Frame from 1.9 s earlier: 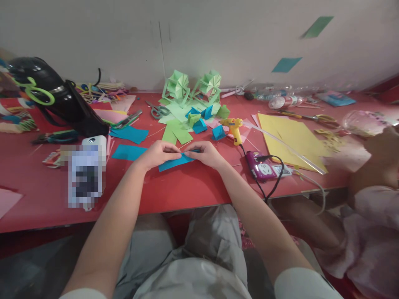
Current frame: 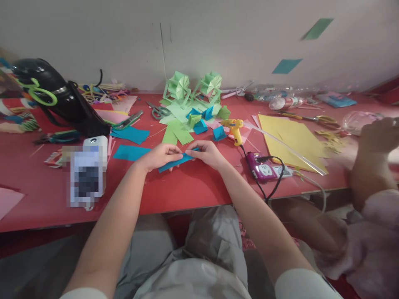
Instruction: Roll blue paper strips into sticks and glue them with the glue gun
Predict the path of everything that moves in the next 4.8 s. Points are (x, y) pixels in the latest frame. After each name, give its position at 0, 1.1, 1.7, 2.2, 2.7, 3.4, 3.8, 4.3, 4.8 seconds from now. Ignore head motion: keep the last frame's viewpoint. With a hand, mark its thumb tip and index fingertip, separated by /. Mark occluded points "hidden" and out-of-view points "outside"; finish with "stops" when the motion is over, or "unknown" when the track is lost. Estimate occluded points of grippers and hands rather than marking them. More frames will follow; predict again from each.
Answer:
blue paper strip: (179, 161) (179, 153) (180, 151) (182, 150) (183, 150) (184, 150) (184, 151) (185, 152) (191, 154)
left hand: (187, 156)/(184, 157) (175, 149)/(174, 147) (177, 147)/(175, 146) (178, 149)/(176, 146) (178, 149)/(177, 146) (180, 150)/(179, 149) (182, 155)/(182, 152) (184, 155)/(183, 152) (194, 160)/(188, 153)
right hand: (186, 153)/(187, 152) (188, 150)/(186, 150) (189, 149)/(188, 149) (188, 147)/(188, 147) (189, 147)/(189, 146) (189, 147)/(190, 147) (188, 147)/(192, 142) (188, 149)/(192, 141) (193, 143)/(194, 145)

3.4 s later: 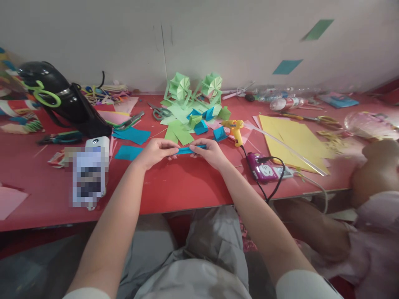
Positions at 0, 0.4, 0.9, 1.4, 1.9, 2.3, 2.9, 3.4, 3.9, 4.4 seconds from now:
blue paper strip: (185, 150) (185, 151) (186, 152) (192, 155) (191, 173) stops
yellow glue gun: (235, 129) (235, 129) (235, 129) (235, 129) (235, 129) (235, 129) (236, 129) (240, 126) (221, 147) (212, 154)
left hand: (181, 150)/(180, 149) (183, 156)/(183, 152) (185, 156)/(184, 152) (195, 160)/(189, 154) (193, 181)/(188, 159) (192, 186)/(191, 158) (193, 186)/(192, 159) (193, 186)/(190, 154) stops
right hand: (190, 147)/(191, 147) (189, 147)/(193, 142) (189, 149)/(193, 142) (194, 144)/(195, 146) (183, 164)/(187, 162) (185, 163)/(187, 162) (238, 141)/(242, 135) (236, 132)/(233, 130) (214, 152)/(219, 159) (205, 159)/(214, 167)

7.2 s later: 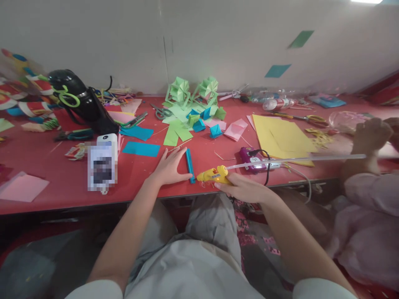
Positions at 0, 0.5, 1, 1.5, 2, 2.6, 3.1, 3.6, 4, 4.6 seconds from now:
yellow glue gun: (216, 174) (235, 148) (224, 143) (221, 141) stops
right hand: (213, 184)/(228, 192) (228, 155)/(231, 156) (221, 148)/(224, 145) (227, 154)/(227, 149) (196, 176)/(187, 168) (200, 176)/(190, 168) stops

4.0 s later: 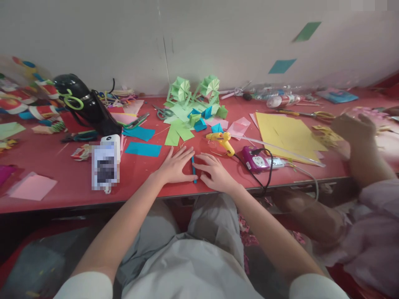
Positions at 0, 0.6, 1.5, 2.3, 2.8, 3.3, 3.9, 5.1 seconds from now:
blue paper strip: (143, 149) (143, 149) (142, 148) (193, 143) (197, 141) (186, 155) (185, 152) (185, 158)
left hand: (198, 177)/(196, 151) (198, 180)/(196, 151) (194, 178)/(195, 152) (198, 180)/(196, 153) (197, 177)/(194, 152) (176, 150)/(175, 145) (176, 151)/(176, 150) (181, 154)/(181, 151)
right hand: (204, 174)/(191, 166) (203, 173)/(192, 166) (150, 155)/(154, 148) (203, 146)/(205, 147) (207, 144)/(209, 147) (200, 149)/(200, 155) (200, 150)/(196, 146) (196, 151)/(195, 153)

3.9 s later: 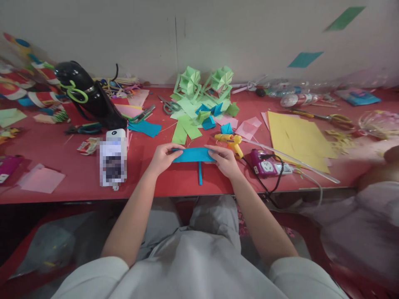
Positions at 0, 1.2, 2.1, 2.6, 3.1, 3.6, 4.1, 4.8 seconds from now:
blue paper strip: (195, 154) (193, 161) stops
right hand: (209, 152)/(204, 147) (204, 153)/(202, 154) (203, 157)/(201, 155) (203, 158)/(200, 155) (201, 160)/(199, 156) (200, 157)/(198, 156) (200, 156)/(200, 158) (203, 154)/(201, 159)

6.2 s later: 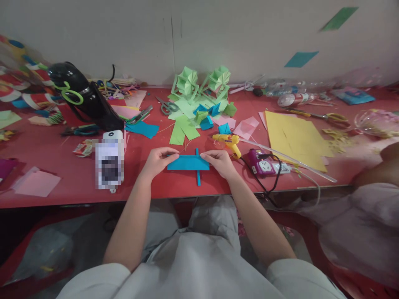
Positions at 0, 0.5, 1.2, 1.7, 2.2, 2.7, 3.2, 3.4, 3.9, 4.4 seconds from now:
left hand: (180, 155)/(179, 153) (188, 160)/(187, 159) (194, 162)/(193, 163) (184, 160)/(184, 162) (178, 161)/(180, 158) (177, 154)/(176, 153) (175, 152)/(174, 155) (174, 152)/(174, 155) (175, 153)/(174, 156) (185, 159)/(184, 159)
right hand: (201, 155)/(199, 157) (197, 158)/(196, 158) (194, 162)/(194, 163) (196, 160)/(195, 161) (198, 161)/(196, 159) (201, 156)/(199, 156) (201, 156)/(199, 157) stops

